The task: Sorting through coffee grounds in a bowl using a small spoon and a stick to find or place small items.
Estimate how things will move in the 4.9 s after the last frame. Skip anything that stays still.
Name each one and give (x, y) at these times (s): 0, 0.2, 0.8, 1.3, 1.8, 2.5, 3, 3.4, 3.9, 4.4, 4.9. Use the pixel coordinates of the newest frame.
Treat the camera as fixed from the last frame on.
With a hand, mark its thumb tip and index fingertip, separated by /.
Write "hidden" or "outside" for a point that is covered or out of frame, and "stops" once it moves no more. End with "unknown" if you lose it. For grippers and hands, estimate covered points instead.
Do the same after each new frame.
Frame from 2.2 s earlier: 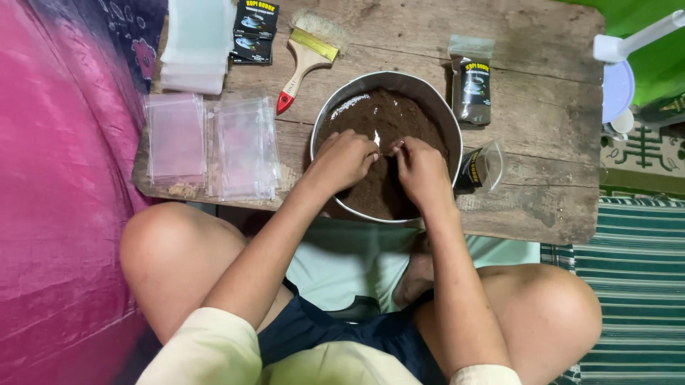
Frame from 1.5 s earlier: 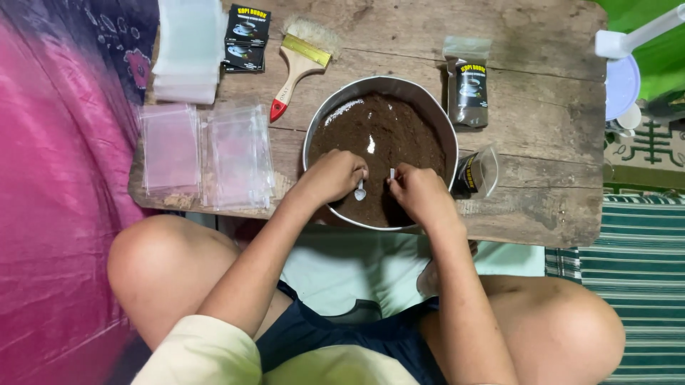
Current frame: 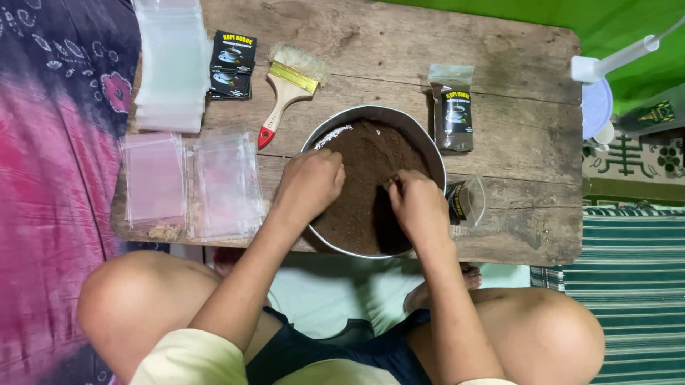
small white plastic spoon: hidden hidden hidden hidden (353, 170) (355, 183) (353, 171) (353, 168) (352, 167) (348, 163) (350, 155)
small white plastic spoon: hidden hidden (387, 181) (380, 187) (396, 185) (389, 186) (391, 185) (387, 189) (395, 182) (373, 186) (370, 183)
left hand: (339, 168)/(332, 173) (369, 194)/(370, 200) (366, 181)/(365, 184) (357, 182)/(363, 184) (341, 162)/(351, 162) (347, 171)/(355, 178) (344, 157)/(352, 162) (343, 156)/(354, 160) (342, 155)/(351, 157) (337, 150)/(345, 152) (339, 143)/(348, 145)
right hand: (394, 185)/(394, 185) (386, 191)/(389, 194) (391, 182)/(386, 182) (383, 192)/(384, 192) (397, 189)/(389, 181) (389, 189)/(383, 185) (393, 188)/(385, 182) (387, 194)/(382, 185) (395, 187)/(387, 177) (375, 192)/(374, 183) (376, 205)/(411, 154)

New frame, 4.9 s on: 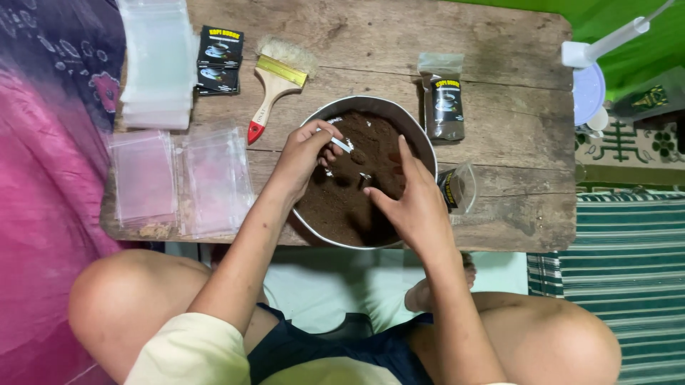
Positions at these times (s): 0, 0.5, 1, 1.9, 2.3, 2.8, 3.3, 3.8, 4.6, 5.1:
small white plastic spoon: (342, 145) (392, 147) (438, 152) (383, 151) (336, 170) (344, 176) (346, 173) (347, 170) (350, 149) (385, 141)
small white plastic spoon: (364, 178) (364, 178) (364, 178) (364, 178) (364, 178) (363, 168) (383, 164) (376, 168) (375, 175) (375, 175)
left hand: (330, 134)/(340, 135) (381, 132)/(390, 135) (429, 137)/(437, 141) (372, 141)/(382, 144) (329, 161)/(337, 165) (339, 164)/(341, 170) (338, 155)/(343, 157) (338, 158)/(346, 163) (337, 136)/(346, 135) (371, 127)/(380, 127)
right hand: (369, 194)/(402, 140) (427, 214)/(481, 149) (425, 182)/(456, 149) (457, 182)/(498, 133) (410, 179)/(395, 166) (365, 183)/(361, 167) (384, 170)/(385, 165) (376, 173)/(371, 170) (372, 195)/(381, 156) (495, 196)/(498, 168)

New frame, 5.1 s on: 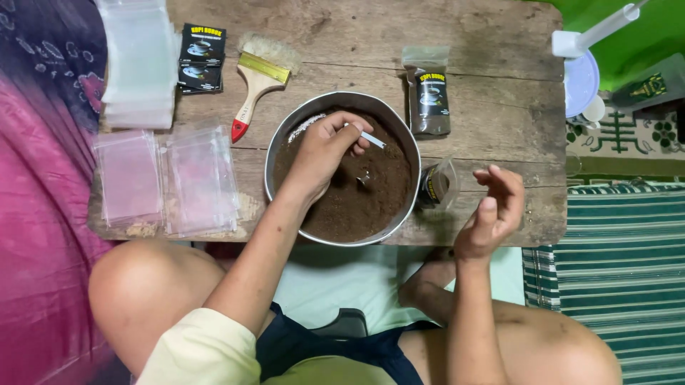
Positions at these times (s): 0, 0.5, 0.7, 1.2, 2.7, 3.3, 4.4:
small white plastic spoon: (375, 140) (427, 154) (430, 158) (439, 151) (399, 138) (394, 140) (360, 140)
left hand: (359, 127)/(369, 126) (413, 140)/(423, 140) (421, 144)/(428, 144) (425, 145)/(437, 144) (384, 131)/(397, 132) (378, 134)/(390, 133) (350, 135)/(359, 134)
right hand: (486, 196)/(491, 165) (414, 191)/(454, 144) (414, 186)/(440, 152) (423, 181)/(447, 153) (409, 192)/(452, 137) (404, 184)/(436, 146) (399, 205)/(393, 192)

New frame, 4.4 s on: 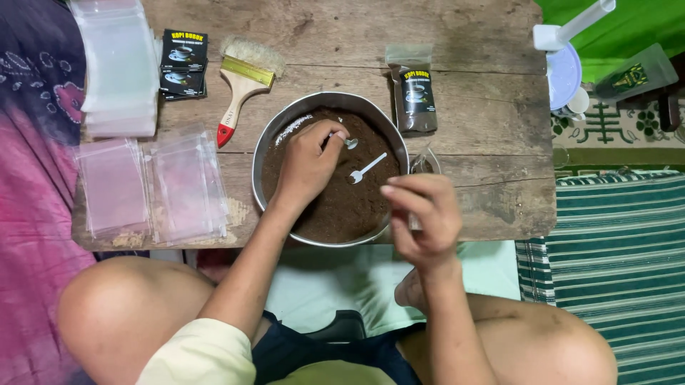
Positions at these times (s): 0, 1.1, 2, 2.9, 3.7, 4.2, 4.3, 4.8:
small white plastic spoon: (349, 141) (316, 136) (336, 205) (320, 161) (317, 164) (321, 152) (313, 142) (335, 166)
small white plastic spoon: (368, 168) (371, 168) (355, 192) (357, 162) (351, 171) (353, 158) (361, 157) (359, 163)
left hand: (339, 136)/(347, 135) (307, 133)/(316, 133) (333, 204)/(339, 204) (309, 157)/(312, 153) (309, 163)/(309, 159) (312, 156)/(312, 157) (302, 149)/(301, 147) (326, 163)/(329, 167)
right hand: (390, 204)/(384, 191) (370, 167)/(382, 139) (357, 190)/(359, 185) (361, 158)/(363, 156) (356, 175)/(361, 169) (358, 164)/(361, 159) (366, 162)/(370, 157) (360, 169)/(366, 166)

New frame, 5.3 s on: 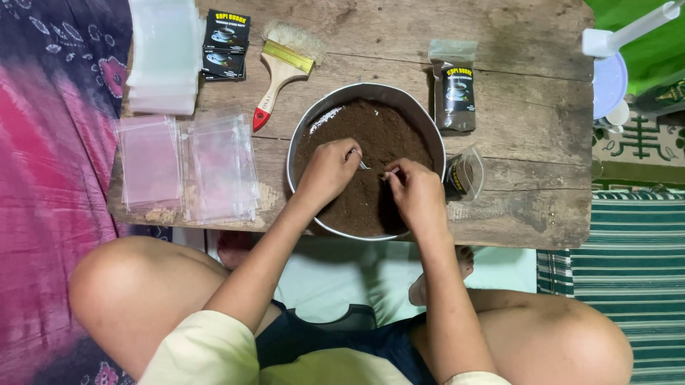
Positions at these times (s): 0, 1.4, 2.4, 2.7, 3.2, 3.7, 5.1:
small white plastic spoon: (362, 164) (351, 150) (345, 144) (347, 140) (387, 132) (444, 144) (366, 182)
left hand: (354, 157)/(359, 159) (335, 140)/(349, 142) (327, 135)/(343, 136) (329, 130)/(343, 131) (368, 122)/(381, 122) (426, 133)/(439, 132) (363, 185)/(364, 184)
right hand: (391, 178)/(389, 173) (399, 163)/(392, 157) (383, 180)/(393, 140) (394, 172)/(410, 127) (434, 191)/(509, 153) (432, 172)/(468, 137) (374, 189)/(389, 146)

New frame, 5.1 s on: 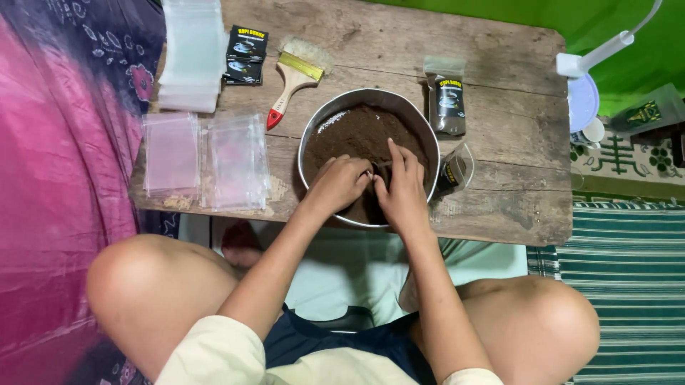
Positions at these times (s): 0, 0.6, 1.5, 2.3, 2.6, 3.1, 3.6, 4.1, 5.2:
small white plastic spoon: (369, 174) hidden hidden hidden hidden hidden hidden hidden (353, 155)
small white plastic spoon: hidden hidden (395, 150) (382, 141) (382, 161) (380, 166) (389, 171) (396, 155) (395, 154)
left hand: (366, 177)/(368, 177) (365, 138)/(361, 141) (350, 157)/(356, 163) (349, 150)/(358, 154) (350, 166)/(350, 170) (356, 160)/(360, 166) (348, 163)/(346, 169) (342, 152)/(345, 156) (347, 145)/(353, 150)
right hand: (377, 181)/(390, 140) (384, 144)/(379, 129) (397, 159)/(394, 153) (387, 150)/(384, 145) (384, 168)/(386, 167) (382, 169)/(386, 174) (393, 167)/(398, 173) (400, 160)/(398, 161) (396, 158)/(394, 158)

